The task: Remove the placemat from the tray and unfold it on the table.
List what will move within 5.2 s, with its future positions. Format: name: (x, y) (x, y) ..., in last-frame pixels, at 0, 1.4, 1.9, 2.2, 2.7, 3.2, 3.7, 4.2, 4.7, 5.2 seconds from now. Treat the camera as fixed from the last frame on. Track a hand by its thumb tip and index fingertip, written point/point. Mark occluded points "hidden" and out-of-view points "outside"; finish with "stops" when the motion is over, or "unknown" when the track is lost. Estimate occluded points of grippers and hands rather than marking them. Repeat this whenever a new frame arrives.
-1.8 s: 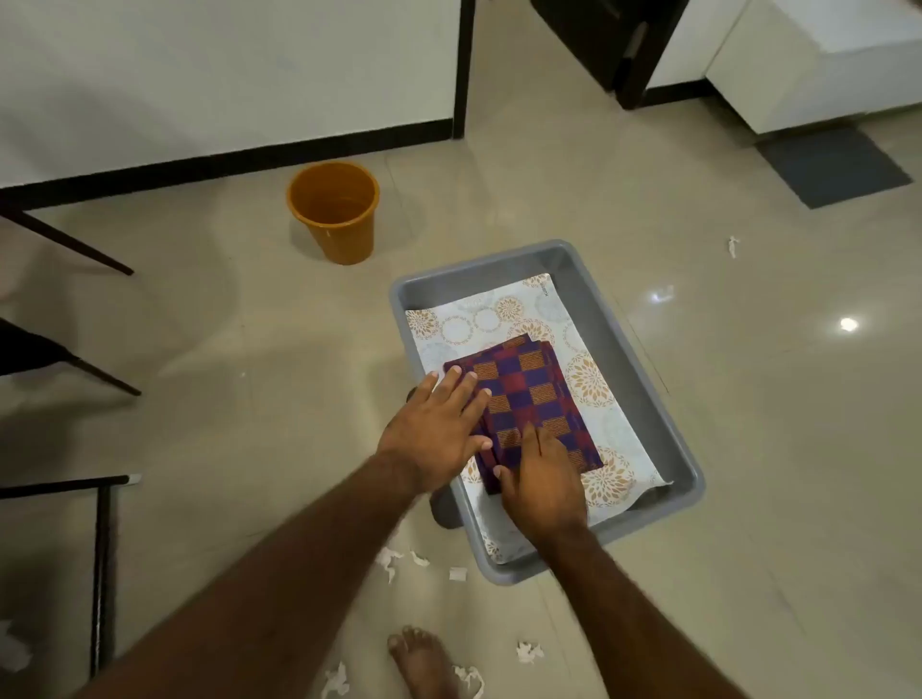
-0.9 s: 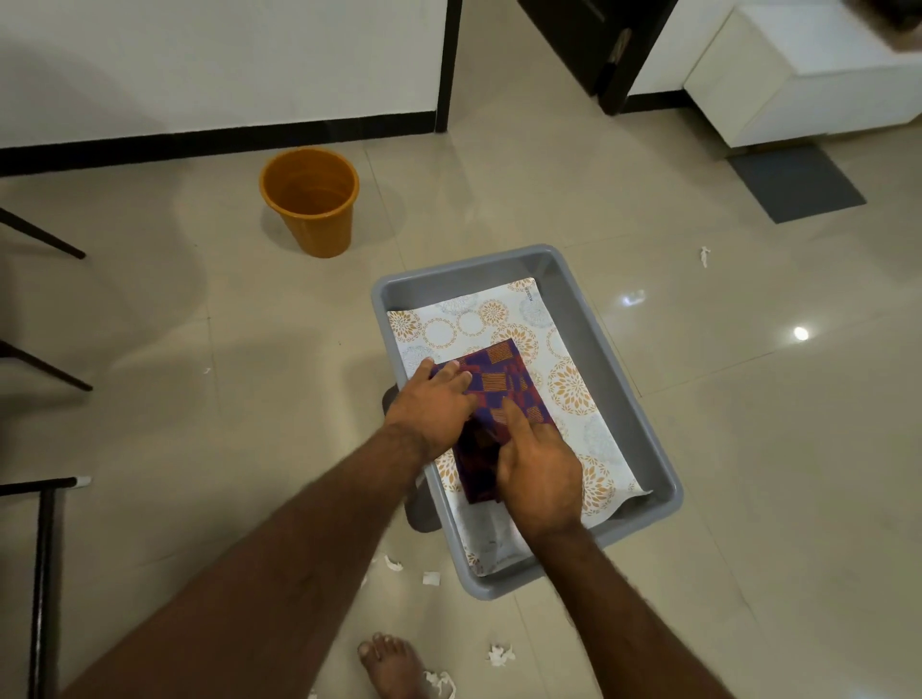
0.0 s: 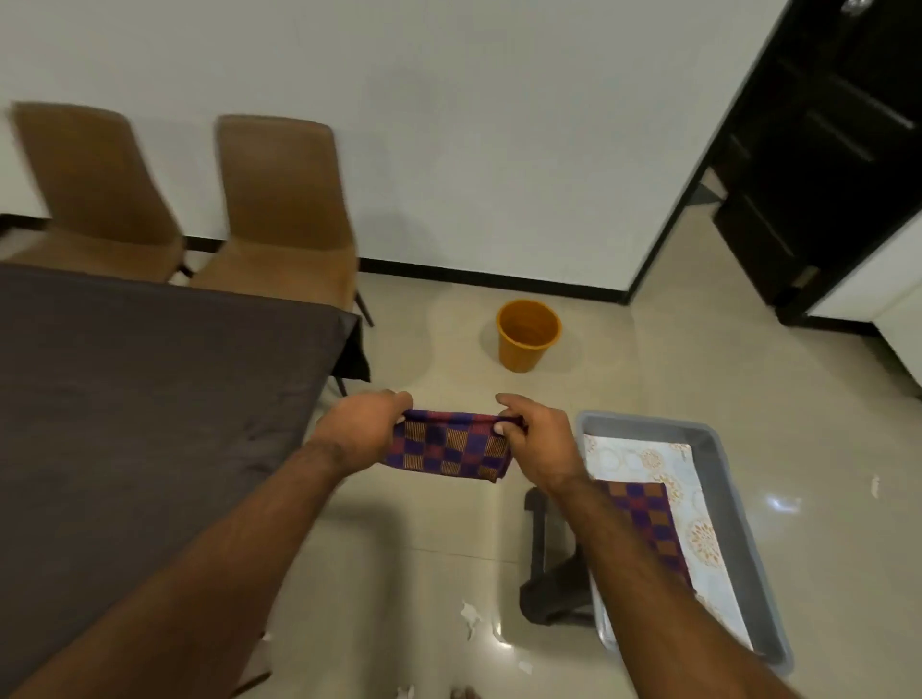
purple and orange checkered placemat: (448, 444) (108, 558) (90, 556) (85, 555) (72, 560) (52, 538) outside (113, 496) (92, 517) (98, 515)
left hand: (409, 433)/(405, 423) (34, 585)/(48, 582) (142, 612)/(122, 594) (111, 597)/(116, 604) (26, 585)/(42, 583) outside outside outside/(13, 572) (111, 573)/(104, 571) (161, 564)/(148, 568)
right hand: (499, 421)/(499, 398) (114, 470)/(112, 443) (168, 571)/(136, 551) (162, 556)/(128, 549) (109, 554)/(98, 518) (104, 458)/(84, 452) (20, 392)/outside (116, 600)/(93, 590) (159, 567)/(138, 548) (183, 525)/(155, 523)

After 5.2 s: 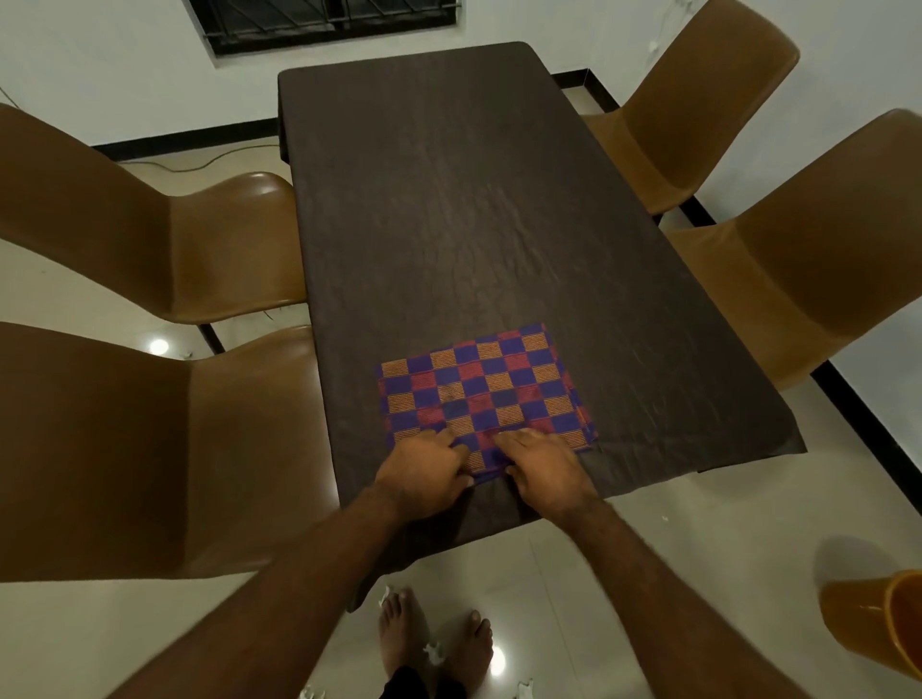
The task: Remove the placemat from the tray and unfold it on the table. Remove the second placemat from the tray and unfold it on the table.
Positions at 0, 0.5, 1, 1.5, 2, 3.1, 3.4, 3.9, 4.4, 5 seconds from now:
purple and orange checkered placemat: (483, 398) (478, 396) (466, 346) (400, 91) (420, 228) (445, 354) (448, 360) (449, 352) stops
left hand: (473, 474)/(461, 456) (450, 440)/(441, 416) (380, 218)/(378, 224) outside (361, 296)/(366, 289) (405, 512)/(405, 490) (418, 501)/(413, 491) (499, 442)/(494, 399) (748, 571)/(782, 507) outside
right hand: (505, 462)/(493, 435) (524, 428)/(514, 412) (545, 204)/(538, 208) outside (514, 274)/(501, 265) (545, 451)/(537, 434) (550, 463)/(537, 436) (582, 472)/(579, 442) (795, 666)/(842, 637) outside

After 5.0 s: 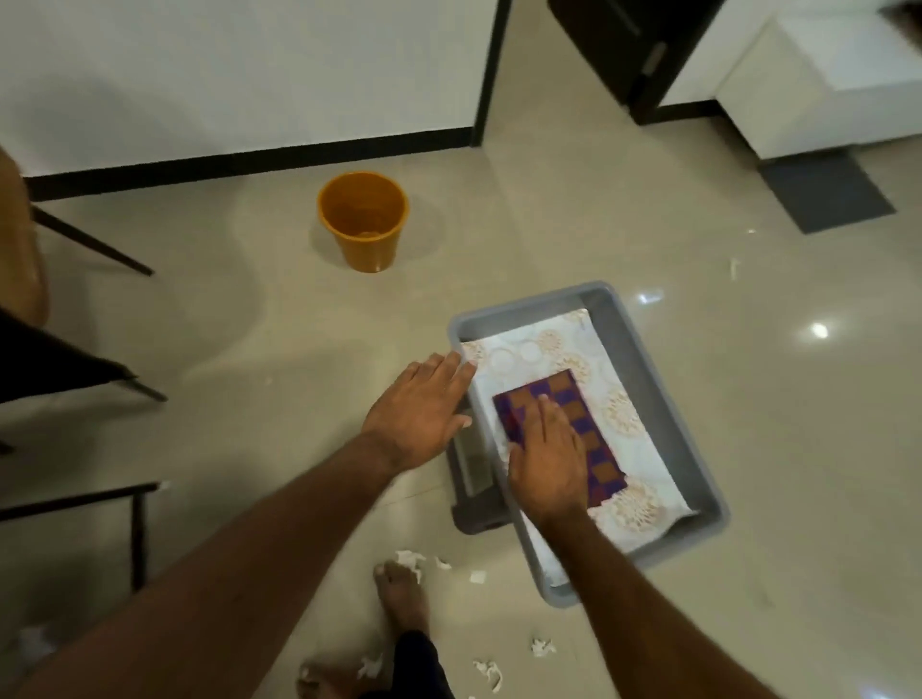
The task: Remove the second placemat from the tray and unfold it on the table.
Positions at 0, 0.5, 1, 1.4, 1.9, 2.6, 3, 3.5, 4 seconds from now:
purple and orange checkered placemat: (566, 429) (565, 439) (560, 419) (407, 351) outside outside outside outside outside
left hand: (471, 414)/(468, 358) (526, 437)/(537, 424) (536, 402)/(536, 403) (379, 332)/(383, 337) outside outside outside outside outside
right hand: (514, 441)/(533, 402) (548, 488)/(555, 473) (598, 466)/(596, 437) (504, 339)/(489, 294) outside outside outside outside outside

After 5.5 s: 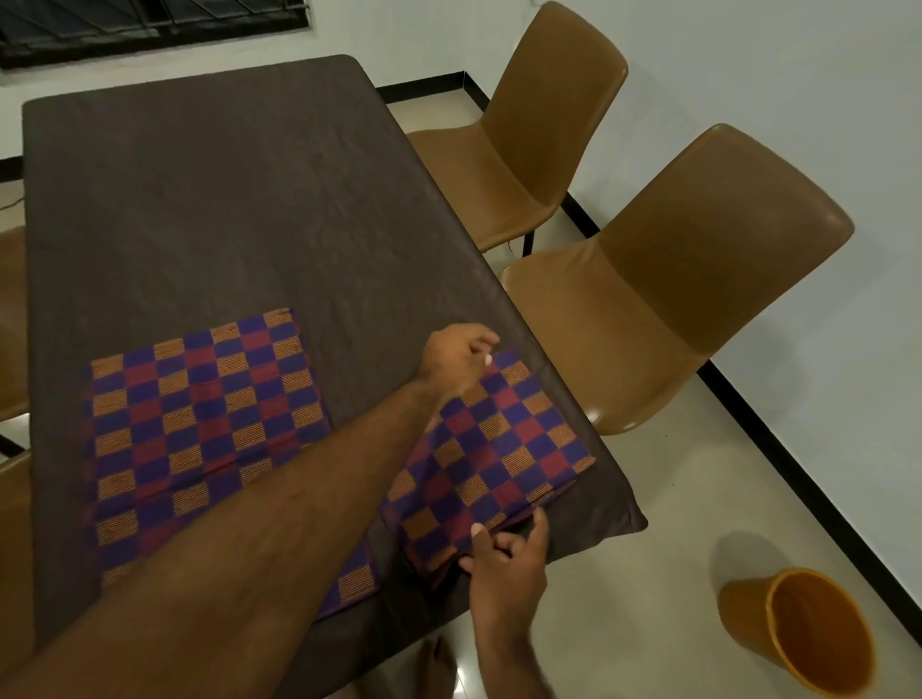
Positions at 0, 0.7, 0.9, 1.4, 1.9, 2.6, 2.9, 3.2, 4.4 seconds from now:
purple and orange checkered placemat: (487, 461) (471, 448) (471, 447) (474, 461) (394, 207) (388, 262) (417, 325) (430, 362) (454, 401)
left hand: (482, 366)/(494, 349) (457, 558)/(444, 525) (460, 539)/(446, 517) (379, 430)/(378, 424) (190, 49)/(208, 60) (332, 360)/(351, 347) (388, 448)/(402, 433) (420, 499)/(428, 478) (446, 568)/(440, 558)
right hand: (480, 525)/(537, 506) (479, 538)/(468, 498) (478, 538)/(466, 491) (539, 382)/(536, 388) (473, 6)/(452, 19) (508, 315)/(487, 290) (531, 386)/(518, 368) (559, 429)/(543, 409) (583, 503)/(571, 457)

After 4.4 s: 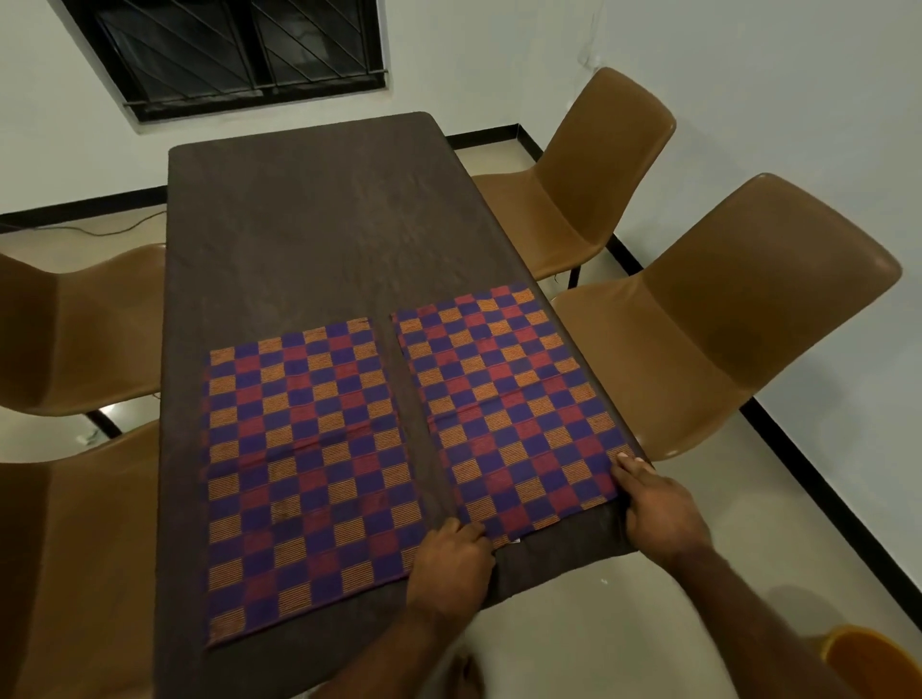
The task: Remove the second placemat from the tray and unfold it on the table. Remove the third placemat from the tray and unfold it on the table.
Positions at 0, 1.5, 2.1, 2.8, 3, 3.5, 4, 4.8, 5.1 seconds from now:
purple and orange checkered placemat: hidden outside outside outside outside (791, 666) (436, 429) (322, 463) (310, 460)
left hand: (499, 549)/(492, 542) outside outside outside outside (699, 589)/(706, 574) (385, 378)/(394, 380) (296, 473)/(291, 447) (302, 533)/(313, 491)
right hand: (626, 506)/(615, 464) outside outside outside outside (786, 654)/(823, 615) (495, 379)/(516, 337) (365, 473)/(359, 427) (340, 515)/(334, 460)

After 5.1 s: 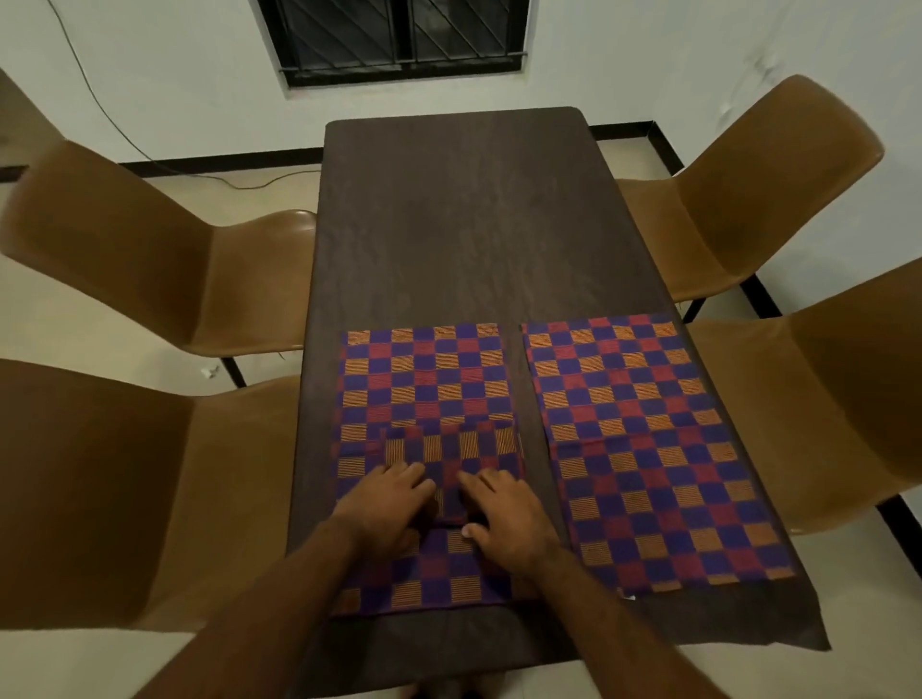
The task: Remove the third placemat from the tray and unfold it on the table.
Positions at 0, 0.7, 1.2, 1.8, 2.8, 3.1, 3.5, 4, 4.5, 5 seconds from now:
purple and orange checkered placemat: (444, 468) (439, 440) (441, 435) (433, 423) (435, 395) (429, 394) (424, 383) (413, 385) (412, 274) (381, 14)
left hand: (422, 534)/(434, 493) (408, 375)/(413, 379) (401, 369)/(380, 344) (399, 351)/(391, 324) (438, 406)/(430, 388) (416, 496)/(405, 468) (385, 445)/(380, 449) (357, 333)/(360, 335) (330, 150)/(334, 155) outside
right hand: (461, 526)/(460, 469) (489, 422)/(512, 382) (487, 461)/(511, 422) (483, 460)/(508, 422) (477, 463)/(471, 434) (456, 471)/(459, 418) (467, 450)/(465, 418) (500, 327)/(495, 329) (488, 154)/(488, 158) outside

